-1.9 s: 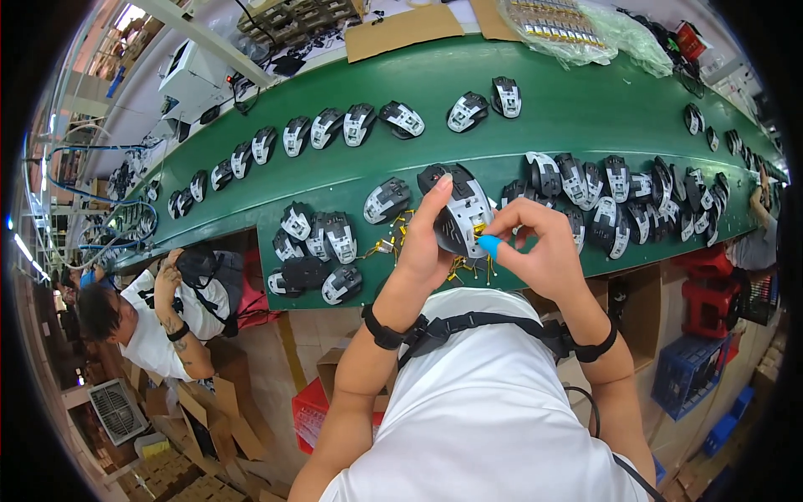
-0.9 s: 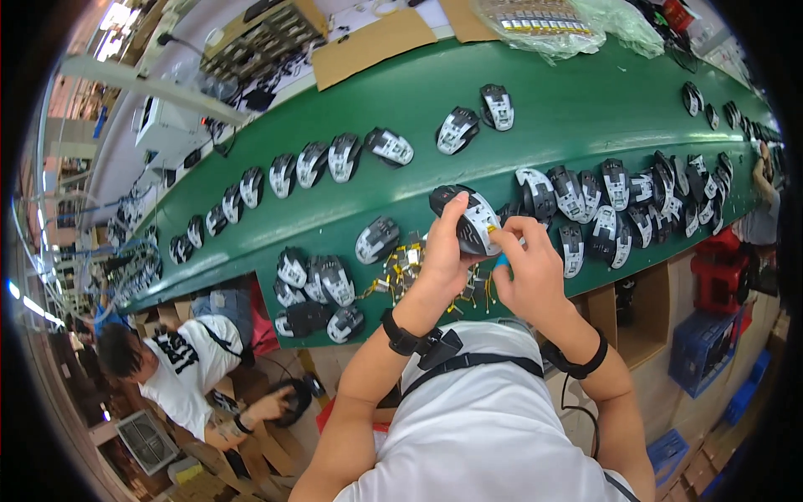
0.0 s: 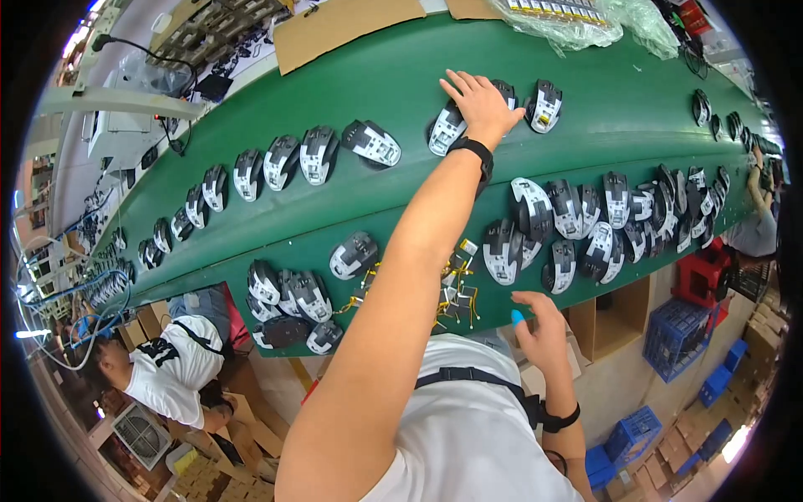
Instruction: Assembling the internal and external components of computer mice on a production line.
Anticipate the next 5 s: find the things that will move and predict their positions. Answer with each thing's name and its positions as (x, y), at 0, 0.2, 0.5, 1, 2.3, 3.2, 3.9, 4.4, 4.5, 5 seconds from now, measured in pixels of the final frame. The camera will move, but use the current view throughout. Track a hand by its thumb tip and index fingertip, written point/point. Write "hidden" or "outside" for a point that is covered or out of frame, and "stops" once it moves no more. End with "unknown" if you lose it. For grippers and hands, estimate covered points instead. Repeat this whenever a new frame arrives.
black and grey mouse body: (503, 95) (511, 110) (464, 101) (414, 315) (496, 338) (410, 373) (412, 372) (409, 364) (406, 368) (408, 372)
left hand: (518, 112)/(470, 75) (516, 139)/(490, 101) (502, 172)/(428, 109) (421, 414)/(379, 365) (472, 449)/(479, 377) (389, 479)/(417, 414) (349, 442)/(415, 416) (348, 434)/(420, 404) (343, 436)/(413, 406) (354, 447)/(414, 410)
right hand: (519, 317)/(519, 297) (496, 322)/(494, 308) (450, 298)/(450, 279) (475, 315)/(468, 312) (507, 386)/(492, 361) (468, 449)/(471, 448) (468, 468)/(459, 471) (463, 449)/(456, 460) (461, 451)/(458, 460) (468, 453)/(454, 467)

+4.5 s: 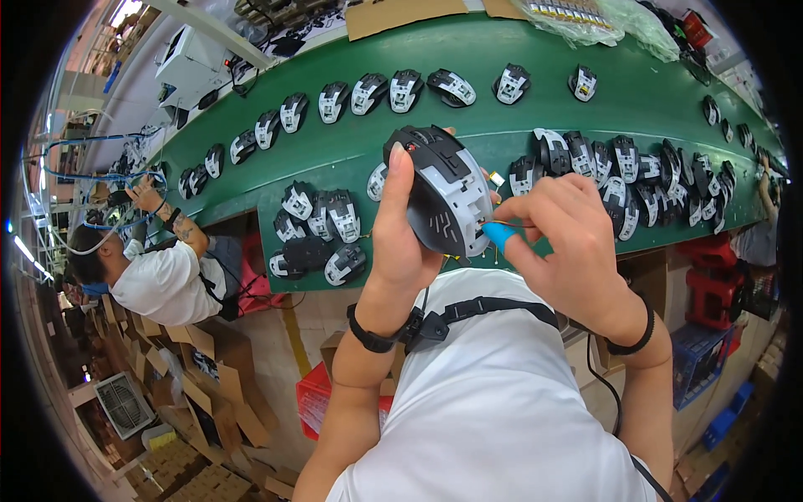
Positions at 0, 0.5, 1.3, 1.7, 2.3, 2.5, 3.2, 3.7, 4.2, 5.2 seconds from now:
black and grey mouse body: (442, 191) (445, 190) (444, 193) (459, 203) (466, 197) (463, 193) (468, 196) (465, 193) (475, 196) (468, 178)
small silver and yellow wired battery: hidden hidden hidden hidden (561, 231) (514, 215) (504, 231) (504, 229) (511, 230) (506, 178)
left hand: (380, 148)/(458, 135) (393, 143)/(460, 132) (394, 152)/(461, 146) (425, 160)/(479, 160) (418, 153)/(487, 140) (422, 149)/(486, 130) (435, 147)/(493, 148) (434, 145)/(494, 144) (456, 145)/(506, 149) (435, 126)/(491, 127)
right hand: (510, 236)/(510, 222) (518, 238)/(507, 225) (509, 255)/(502, 235) (513, 262)/(517, 258) (565, 237)/(569, 209) (526, 220)/(525, 190) (522, 249)/(509, 217) (532, 250)/(518, 220) (538, 246)/(529, 234) (524, 195)/(523, 179)

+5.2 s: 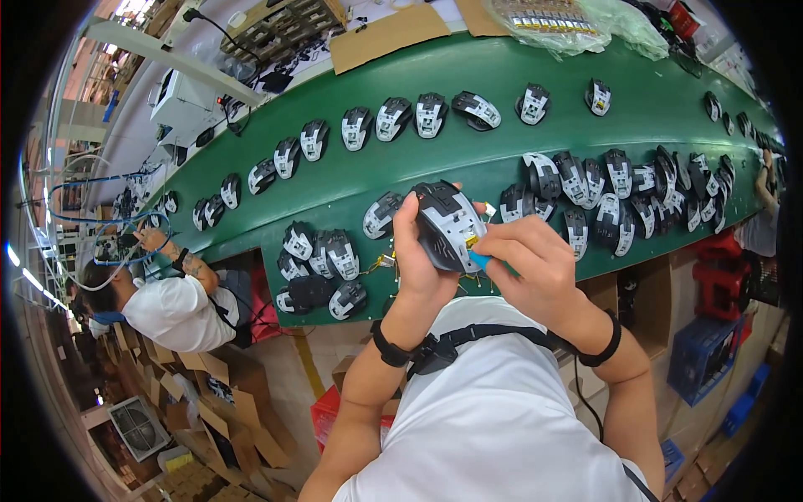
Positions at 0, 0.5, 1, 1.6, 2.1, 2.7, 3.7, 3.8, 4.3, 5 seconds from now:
black and grey mouse body: (449, 226) (454, 205) (535, 108) (582, 103) stops
black and grey mouse body: (533, 103) (533, 103) (533, 103) (537, 108) (358, 142) (429, 248) (434, 243) (437, 236) (445, 235) (428, 259)
small silver and yellow wired battery: (473, 243) (473, 212) (550, 112) hidden hidden hidden hidden hidden hidden hidden
small silver and yellow wired battery: hidden hidden hidden hidden hidden (499, 222) (496, 261) (505, 281) (504, 285) hidden
left hand: (405, 195)/(461, 186) (405, 165)/(462, 160) (526, 64)/(544, 78) (546, 94)/(520, 72) (297, 87)/(341, 72) (400, 240)/(405, 225) (402, 263)/(417, 222) (398, 258)/(419, 214) (395, 236)/(438, 200) (501, 302)/(460, 195)
right hand: (492, 256)/(487, 246) (500, 257)/(481, 227) (552, 159)/(563, 111) (566, 217)/(576, 193) (480, 200)/(478, 196) (480, 225)/(477, 218) (476, 270)/(473, 260) (473, 278)/(471, 268) (501, 281)/(486, 276) (500, 254)/(510, 246)

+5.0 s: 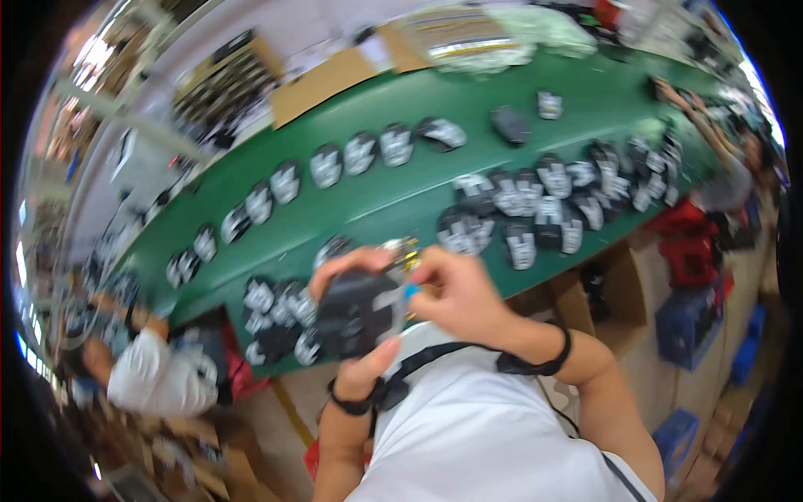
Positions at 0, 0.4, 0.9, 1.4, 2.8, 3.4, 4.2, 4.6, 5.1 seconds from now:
black and grey mouse body: (360, 311) (411, 288) (409, 272) (384, 287) (431, 262) (358, 284) (333, 297) (321, 322) (345, 349)
left hand: (396, 343)/(340, 257) (434, 328)/(381, 240) (426, 307)/(376, 224) (402, 318)/(349, 237) (443, 301)/(396, 206) (366, 317)/(355, 227) (364, 326)/(333, 246) (334, 359)/(316, 278) (351, 386)/(334, 310)
right hand: (406, 297)/(414, 288) (419, 281)/(423, 281) (414, 280)/(421, 277) (405, 297)/(406, 294) (429, 263)/(437, 265) (419, 289)/(429, 291) (389, 287)/(398, 288) (382, 301)/(389, 295) (402, 330)/(402, 328)

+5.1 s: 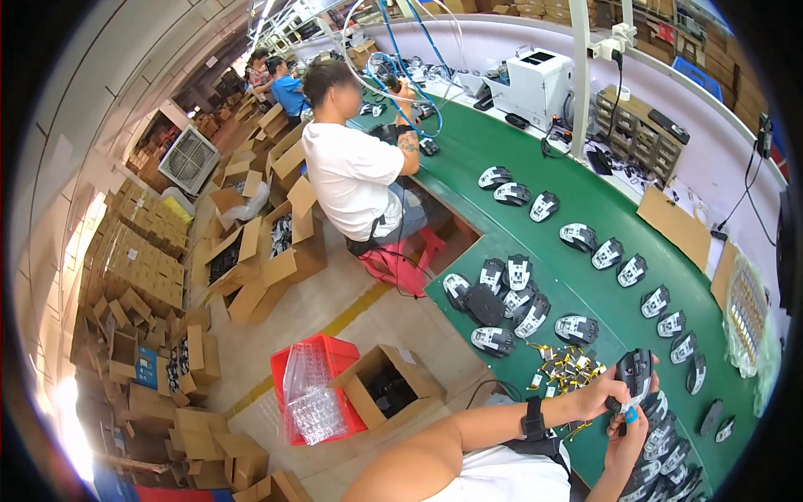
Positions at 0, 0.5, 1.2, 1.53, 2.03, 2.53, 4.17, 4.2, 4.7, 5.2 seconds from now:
black and grey mouse body: (632, 379) (638, 363) (635, 369) (623, 419) (630, 429) (636, 406) (646, 381) (644, 381) (639, 382) (640, 387)
left hand: (622, 397)/(655, 360) (630, 370)/(653, 345) (633, 368)/(655, 349) (602, 436)/(655, 411) (611, 444)/(658, 417) (622, 426)/(654, 404) (661, 358)/(660, 373) (660, 357)/(659, 373) (652, 358)/(656, 375) (656, 363)/(655, 379)
right hand: (630, 406)/(626, 405) (636, 396)/(646, 394) (634, 414)/(641, 408) (657, 407)/(652, 410) (656, 418)/(651, 423) (653, 417)/(658, 413) (644, 422)/(649, 416) (645, 421)/(649, 416) (627, 427)/(638, 414) (632, 428)/(640, 418)

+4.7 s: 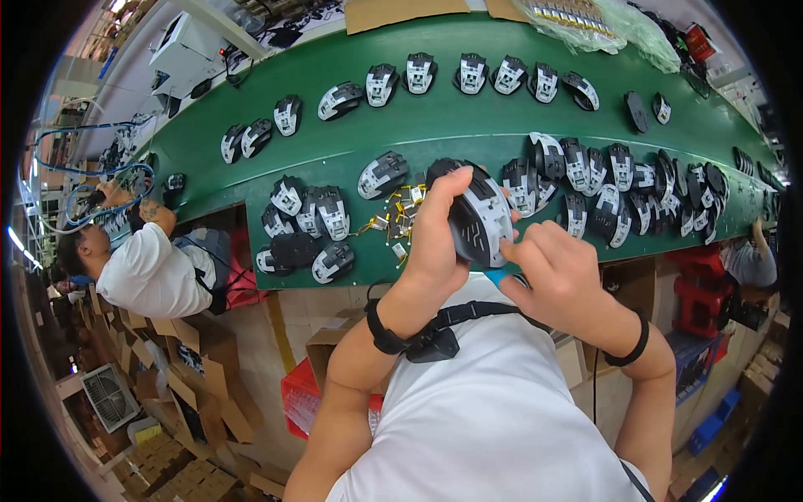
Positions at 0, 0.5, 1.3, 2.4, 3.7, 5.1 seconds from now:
black and grey mouse body: (474, 213) (485, 212) (477, 203) (480, 220) (484, 215) (496, 209)
left hand: (457, 173)/(494, 177) (474, 169)/(501, 180) (462, 159)/(499, 168) (471, 175)/(504, 186) (469, 172)/(502, 182) (481, 166)/(505, 175)
right hand: (521, 271)/(515, 253) (531, 260)/(527, 248) (531, 238)/(522, 227) (534, 256)/(522, 250) (530, 275)/(519, 249) (520, 258)/(529, 250)

